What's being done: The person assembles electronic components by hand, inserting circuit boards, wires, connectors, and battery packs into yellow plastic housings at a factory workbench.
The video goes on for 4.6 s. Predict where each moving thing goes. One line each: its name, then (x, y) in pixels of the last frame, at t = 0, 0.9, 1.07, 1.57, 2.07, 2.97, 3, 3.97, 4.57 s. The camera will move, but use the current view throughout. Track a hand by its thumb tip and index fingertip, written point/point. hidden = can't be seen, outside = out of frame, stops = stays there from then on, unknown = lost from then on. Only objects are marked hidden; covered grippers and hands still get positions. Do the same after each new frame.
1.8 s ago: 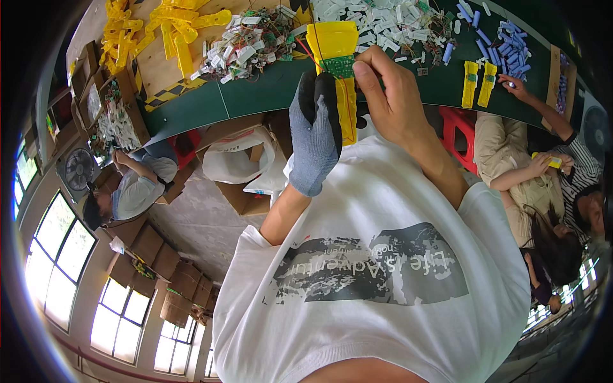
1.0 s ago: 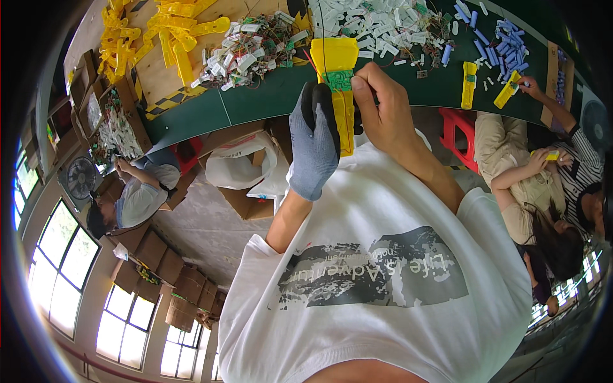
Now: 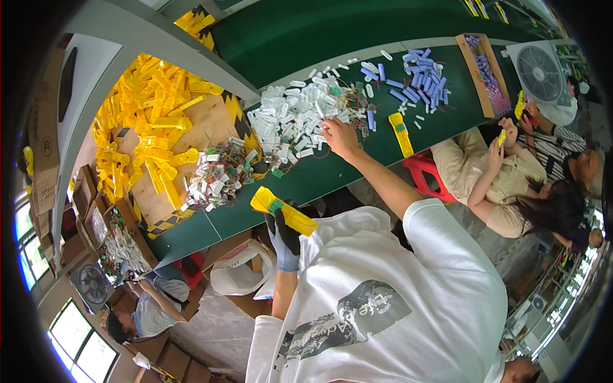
yellow plastic housing: (284, 213) (280, 209) (271, 209) (241, 230) (236, 239) (256, 222) (259, 219) (404, 124) (404, 134)
green circuit board with wires: (275, 206) (274, 200) (263, 197) (235, 217) (233, 228) (256, 212) (259, 209) (404, 126) (401, 127)
small white plastic piece: hidden (318, 97) (314, 107) (275, 186) (261, 195) hidden hidden hidden hidden
left hand: (277, 212)/(273, 200) (279, 200)/(269, 182) (269, 192)/(265, 179) (253, 198)/(254, 188) (254, 211)/(250, 197) (269, 199)/(267, 185) (273, 198)/(271, 184) (220, 184)/(212, 176) (202, 145)/(190, 144)
right hand: (324, 130)/(324, 124) (310, 99)/(318, 96) (310, 104)/(317, 108) (268, 193)/(272, 192) (264, 212)/(261, 188) (285, 203)/(278, 184) (288, 203)/(280, 183) (395, 137)/(403, 124) (310, 181)/(308, 176)

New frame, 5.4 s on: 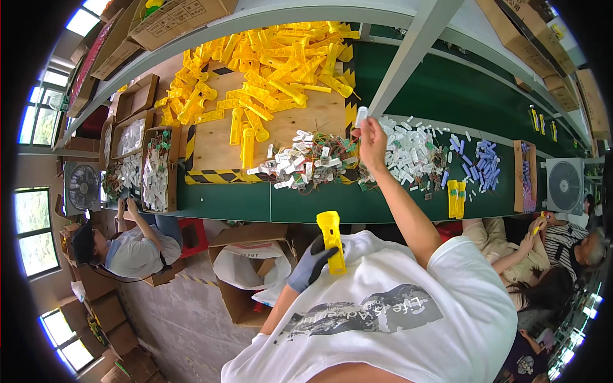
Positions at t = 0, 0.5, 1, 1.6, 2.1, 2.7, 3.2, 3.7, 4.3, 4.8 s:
yellow plastic housing: (332, 242) (293, 163) (328, 182) (312, 139) (317, 147) (361, 169) (371, 184) (374, 185) (373, 189) (371, 192)
green circuit board with wires: (358, 139) (366, 186) (375, 184) (395, 227) (419, 198) (406, 175) (374, 167) (371, 169) (371, 176) (369, 179)
left hand: (332, 247)/(333, 234) (317, 176)/(307, 163) (348, 185)/(344, 168) (328, 159)/(305, 136) (333, 163)/(309, 139) (358, 184)/(348, 141) (356, 180)/(363, 158) (364, 176)/(364, 160) (361, 182)/(361, 169) (355, 183)/(364, 176)
right hand: (358, 124)/(354, 124) (359, 182)/(356, 178) (368, 187)/(369, 172) (395, 218)/(388, 204) (426, 197)/(414, 183) (419, 168)/(408, 182) (389, 161)/(386, 168) (384, 164)/(381, 169) (384, 174)/(381, 180) (382, 177)/(379, 189)

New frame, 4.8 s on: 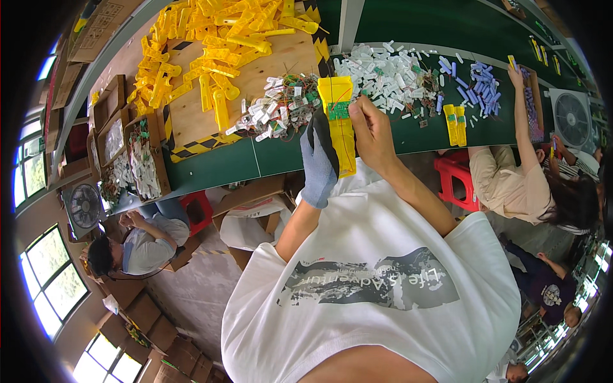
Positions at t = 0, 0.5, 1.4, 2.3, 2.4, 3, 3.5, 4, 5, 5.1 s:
yellow plastic housing: (341, 125) (347, 126) (345, 133) (330, 148) (328, 147) (327, 124) (340, 128) (343, 129) (361, 130) (366, 133)
green circuit board with wires: (338, 111) (345, 111) (342, 121) (327, 139) (325, 137) (328, 113) (342, 116) (346, 118) (365, 121) (370, 125)
small white plastic piece: hidden hidden hidden (331, 62) (331, 65) (335, 108) (348, 113) (350, 113) hidden hidden
left hand: (321, 118)/(333, 109) (334, 115)/(341, 109) (336, 124)/(321, 100) (325, 138)/(321, 128) (323, 137)/(320, 128) (320, 118)/(319, 106) (336, 120)/(336, 109) (337, 125)/(339, 111) (360, 127)/(362, 115) (366, 128)/(367, 114)
right hand: (351, 106)/(354, 120) (357, 106)/(361, 118) (353, 121)/(354, 131) (334, 69)/(340, 67) (333, 69)/(340, 69) (340, 119)/(347, 125) (345, 127)/(352, 122) (348, 133)/(348, 108) (372, 140)/(370, 116) (375, 144)/(377, 118)

